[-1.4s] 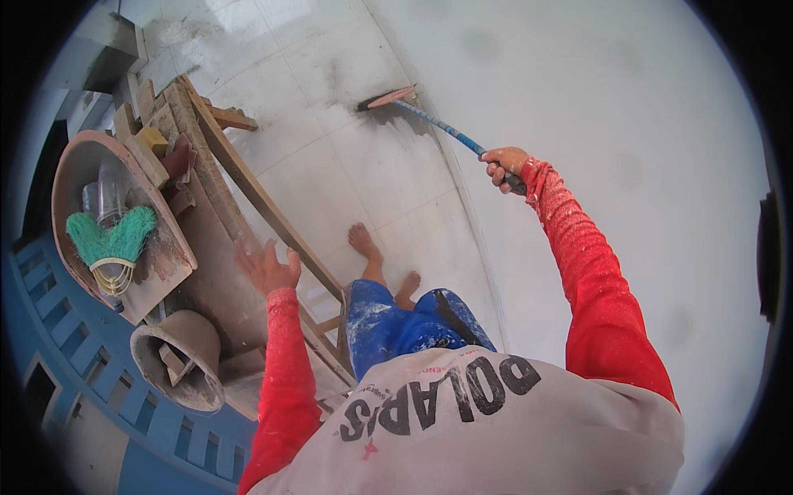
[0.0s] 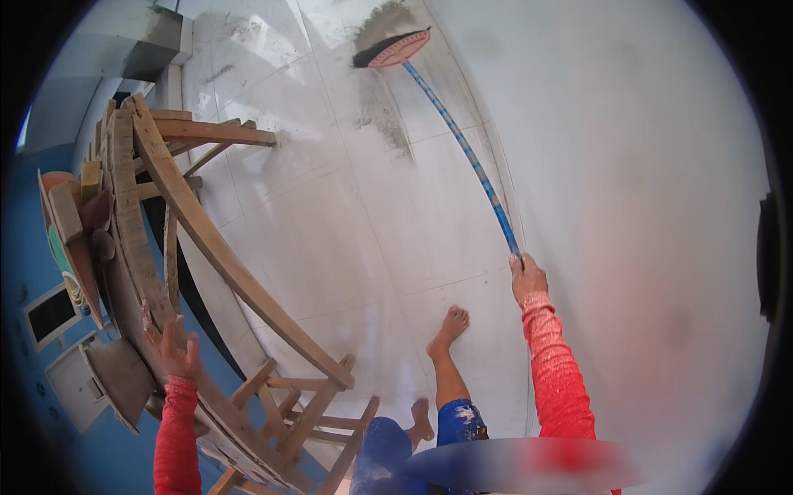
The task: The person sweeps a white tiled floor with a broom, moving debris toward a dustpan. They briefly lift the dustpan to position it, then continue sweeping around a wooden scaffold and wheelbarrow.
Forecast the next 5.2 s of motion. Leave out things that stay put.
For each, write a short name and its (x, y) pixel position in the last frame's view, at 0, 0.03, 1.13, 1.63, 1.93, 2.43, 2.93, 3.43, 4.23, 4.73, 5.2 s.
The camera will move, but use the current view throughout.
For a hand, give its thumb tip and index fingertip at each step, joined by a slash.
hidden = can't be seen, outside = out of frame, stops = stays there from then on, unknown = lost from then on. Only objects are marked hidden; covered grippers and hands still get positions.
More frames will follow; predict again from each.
broom with blue handle and pink head: (456, 131) (453, 144) (462, 298) (313, 123) (358, 243) (392, 272) (496, 362) outside outside (461, 88) (400, 15)
left hand: (187, 332)/(172, 319) (189, 334)/(175, 321) (199, 335)/(183, 317) (202, 332)/(184, 310) (203, 335)/(185, 315) (205, 327)/(187, 308) (217, 337)/(200, 314) (193, 328)/(186, 305) (144, 124)/(130, 108) (141, 120)/(129, 117) (137, 135)/(124, 131)
right hand: (513, 255)/(520, 265) (518, 282)/(523, 291) (518, 415)/(525, 416) (380, 227)/(393, 234) (408, 361)/(421, 355) (469, 419)/(466, 420) (509, 380)/(513, 391) outside outside/(292, 3) (569, 178)/(575, 181) (465, 57)/(477, 64)

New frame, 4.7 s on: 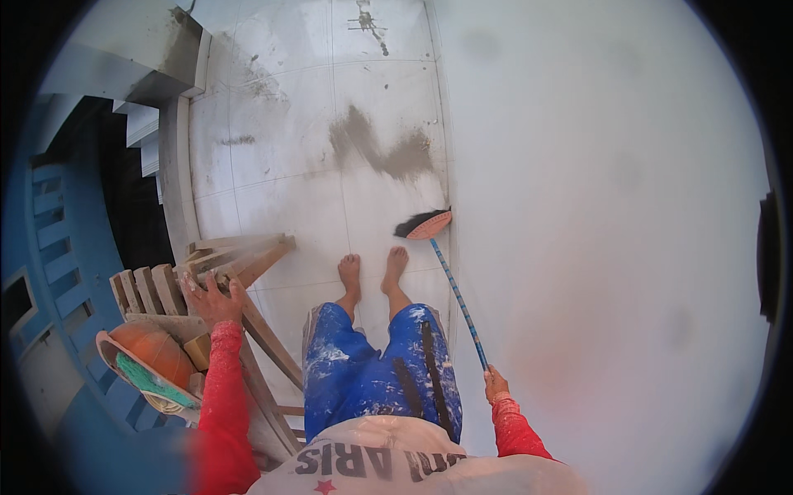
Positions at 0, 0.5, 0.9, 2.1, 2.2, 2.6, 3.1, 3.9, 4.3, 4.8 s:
broom with blue handle and pink head: (456, 291) (431, 179) (430, 223) (374, 203) (345, 159) (348, 242) (298, 132) (224, 85) (219, 182) (202, 128)
left hand: (230, 284)/(208, 272) (220, 290)/(200, 279) (224, 294)/(207, 283) (230, 289)/(214, 278) (231, 286)/(215, 275) (233, 288)/(218, 277) (234, 286)/(222, 280) (238, 290)/(228, 283) (235, 292)/(223, 282) (240, 296)/(228, 286)
right hand: (487, 372)/(491, 364) (466, 262)/(470, 258) (473, 313)/(476, 315) (429, 276)/(436, 273) (407, 226)/(416, 223) (438, 205)/(452, 195) (338, 56)/(345, 45) (240, 9)/outside (218, 112)/(221, 103) (204, 48)/(210, 36)

